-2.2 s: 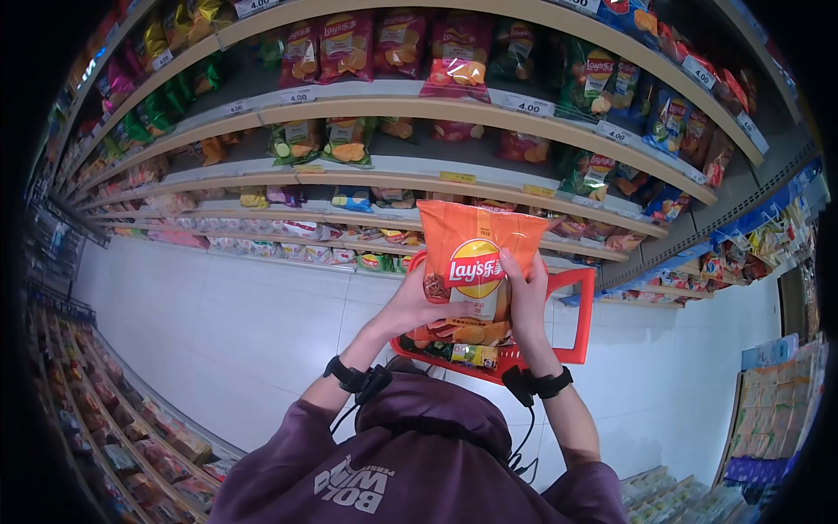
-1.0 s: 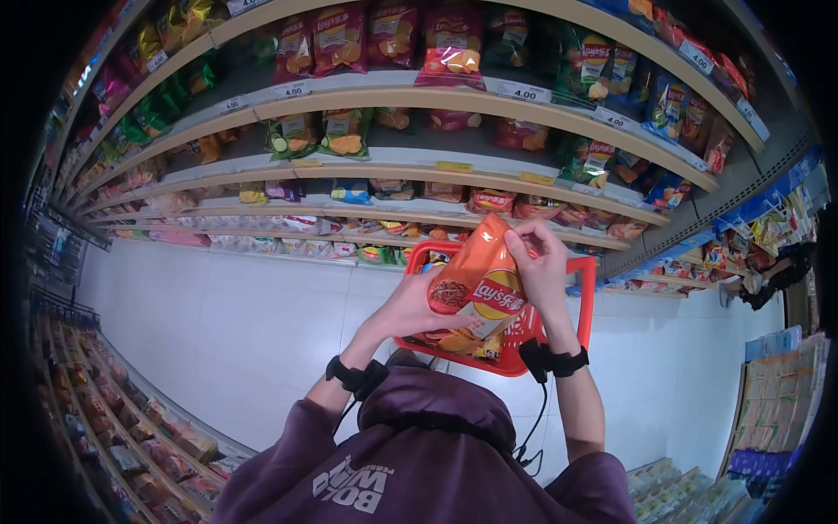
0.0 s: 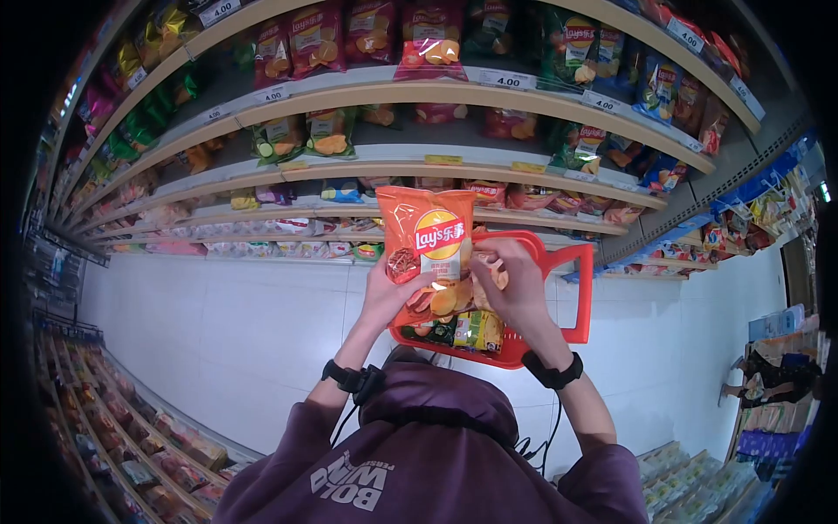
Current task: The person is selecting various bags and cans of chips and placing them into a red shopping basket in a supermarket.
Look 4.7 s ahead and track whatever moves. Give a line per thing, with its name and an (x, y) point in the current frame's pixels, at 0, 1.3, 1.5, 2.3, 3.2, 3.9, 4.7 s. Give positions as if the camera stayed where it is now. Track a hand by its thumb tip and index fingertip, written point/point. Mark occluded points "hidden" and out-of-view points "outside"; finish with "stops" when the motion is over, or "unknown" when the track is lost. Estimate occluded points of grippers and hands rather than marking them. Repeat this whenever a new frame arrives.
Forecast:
orange Lay's chip bag: (429, 253) (449, 253) (444, 253) (455, 265) (420, 234) (461, 261) (434, 333)
left hand: (432, 279)/(417, 256) (421, 260)/(429, 256) (413, 254)/(427, 253) (398, 262)/(435, 275) (430, 283)/(387, 232) (441, 277)/(417, 243) (424, 326)/(406, 324)
right hand: (476, 268)/(484, 249) (488, 240)/(476, 235) (489, 242)/(484, 230) (468, 292)/(473, 274) (484, 289)/(473, 255) (477, 291)/(470, 272) (430, 341)/(433, 326)

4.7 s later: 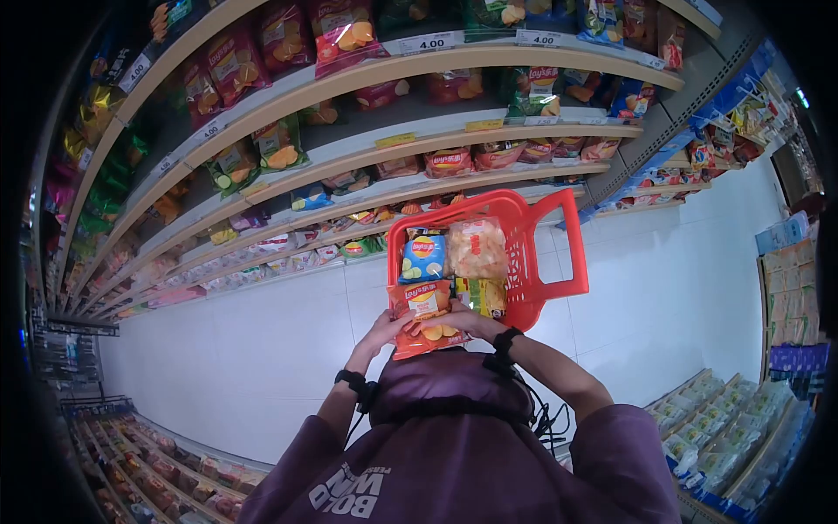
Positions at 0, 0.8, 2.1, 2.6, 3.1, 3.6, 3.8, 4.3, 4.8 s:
orange Lay's chip bag: (428, 316) (484, 317) (480, 234) (480, 234) (484, 236) (486, 244) (485, 241) (486, 245) (487, 252)
left hand: (414, 312)/(399, 314) (382, 366)/(377, 368) (485, 264)/(483, 228) (490, 263)/(486, 232) (468, 274)/(470, 259) (476, 278)/(471, 277) (476, 276)/(470, 276) (475, 279)/(470, 277) (468, 285)/(465, 284)
right hand: (425, 325)/(427, 309) (486, 328)/(507, 313) (482, 237)/(487, 220) (488, 231)/(494, 217) (485, 253)/(482, 236) (488, 269)/(489, 269) (490, 266)/(491, 266) (508, 268)/(506, 272) (507, 275)/(500, 279)

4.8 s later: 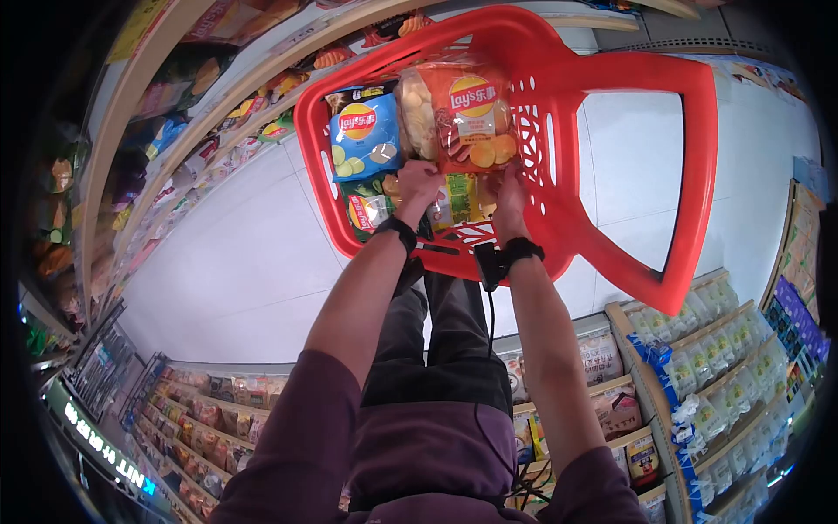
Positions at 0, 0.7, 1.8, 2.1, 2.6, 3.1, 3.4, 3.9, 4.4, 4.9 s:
orange Lay's chip bag: (473, 118) (492, 95) stops
red shopping basket: (443, 149) (443, 149) (429, 168) (411, 184) (394, 199) (402, 198) (415, 195) (443, 198) (463, 193) (511, 181)
left hand: (443, 177)/(438, 174) (357, 282)/(357, 281) (355, 352)/(355, 348) (349, 349)/(348, 343) (317, 356)/(318, 352) (338, 366)/(338, 363) (346, 332)/(347, 326) (396, 318)/(393, 313) (406, 318)/(403, 320) (415, 288)/(408, 286)
right hand: (512, 161)/(500, 163) (493, 226)/(500, 226) (659, 193)/(686, 168) (644, 246)/(679, 232) (629, 285)/(661, 277) (630, 276)/(664, 270) (633, 248)/(657, 230) (657, 228)/(666, 208) (674, 229)/(683, 202) (712, 229)/(718, 210)

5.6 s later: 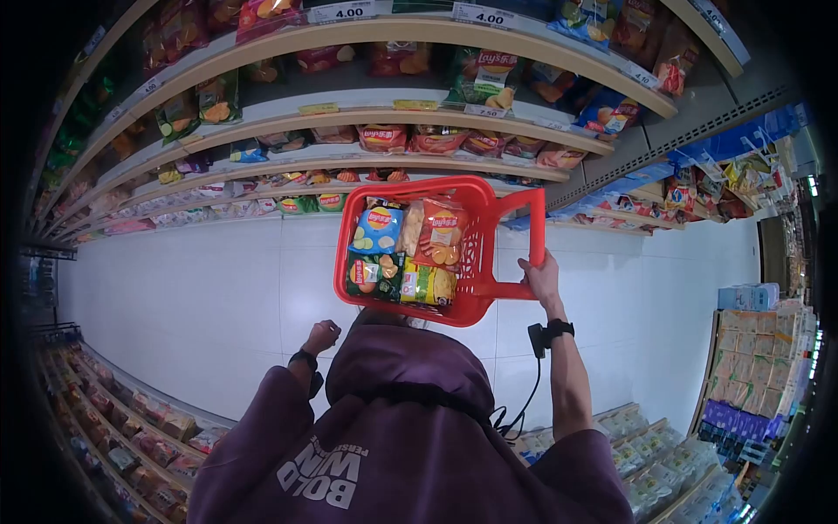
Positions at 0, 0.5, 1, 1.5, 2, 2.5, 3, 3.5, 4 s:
red Lay's chip bag with black top: (437, 140) (437, 140) (437, 140) (437, 140) (437, 140) (427, 144) (425, 145) (392, 201) (332, 203)
left hand: (340, 328)/(337, 332) (344, 308)/(342, 310) (316, 329)/(313, 335) (315, 281)/(314, 283) (295, 325)/(295, 329) (297, 325)/(298, 328) (299, 310)/(298, 315) (323, 256)/(318, 239) (313, 217)/(315, 195)
right hand: (522, 263)/(531, 251) (518, 241)/(526, 234) (523, 239)/(536, 232) (506, 230)/(513, 200) (444, 153)/(446, 125) (434, 157)/(438, 127) (443, 156)/(436, 149) (405, 165)/(406, 159) (355, 122)/(374, 102)

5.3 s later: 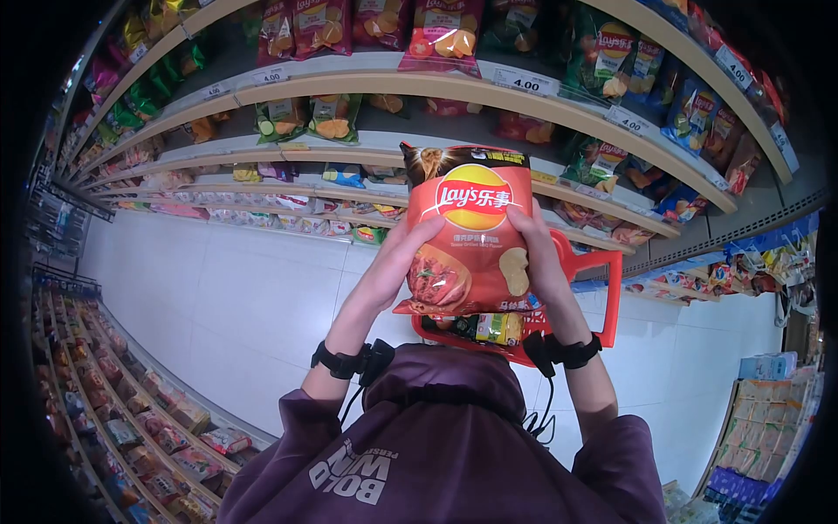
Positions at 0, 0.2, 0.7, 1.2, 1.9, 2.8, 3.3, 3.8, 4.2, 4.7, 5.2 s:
red Lay's chip bag with black top: (469, 231) (467, 231) (464, 228) (429, 203) (472, 214) (461, 235) (457, 237) (454, 237) (442, 240) (473, 240) (436, 301)
left hand: (435, 218)/(447, 211) (431, 220)/(443, 212) (428, 223)/(439, 213) (440, 236)/(416, 201) (450, 243)/(443, 219) (425, 221)/(434, 215) (405, 222)/(424, 215) (404, 220)/(422, 215) (440, 254)/(429, 227) (456, 268)/(449, 237) (436, 296)/(423, 288)
right hand: (514, 206)/(507, 188) (514, 205)/(509, 190) (495, 224)/(504, 191) (466, 248)/(496, 193) (499, 235)/(489, 214) (501, 214)/(505, 194) (506, 217)/(485, 200) (499, 216)/(484, 198) (473, 253)/(483, 209) (470, 257)/(472, 236) (454, 296)/(460, 295)

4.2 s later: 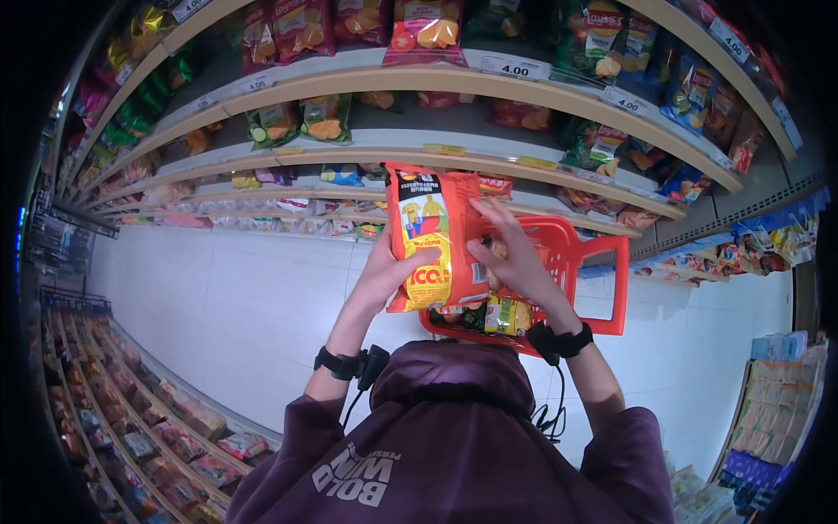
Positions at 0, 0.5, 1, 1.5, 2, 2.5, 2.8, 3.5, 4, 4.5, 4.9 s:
red Lay's chip bag with black top: (436, 237) (469, 236) (437, 297) (456, 314) (480, 256) stops
left hand: (436, 251)/(424, 223) (454, 264)/(446, 232) (439, 292)/(426, 284) (453, 326)/(433, 318) (474, 279)/(459, 256) (470, 275)/(463, 272) (461, 281)/(453, 280) (455, 288)/(451, 288) (456, 287)/(446, 277) (473, 274)/(477, 255) (473, 273)/(485, 234)
right hand: (471, 248)/(479, 202) (467, 253)/(470, 230) (457, 291)/(464, 290) (456, 318)/(456, 309) (485, 272)/(506, 249) (478, 271)/(494, 272) (482, 267)/(494, 271) (490, 286)/(501, 286) (492, 291)/(500, 286) (477, 267)/(481, 247) (482, 275)/(482, 242)

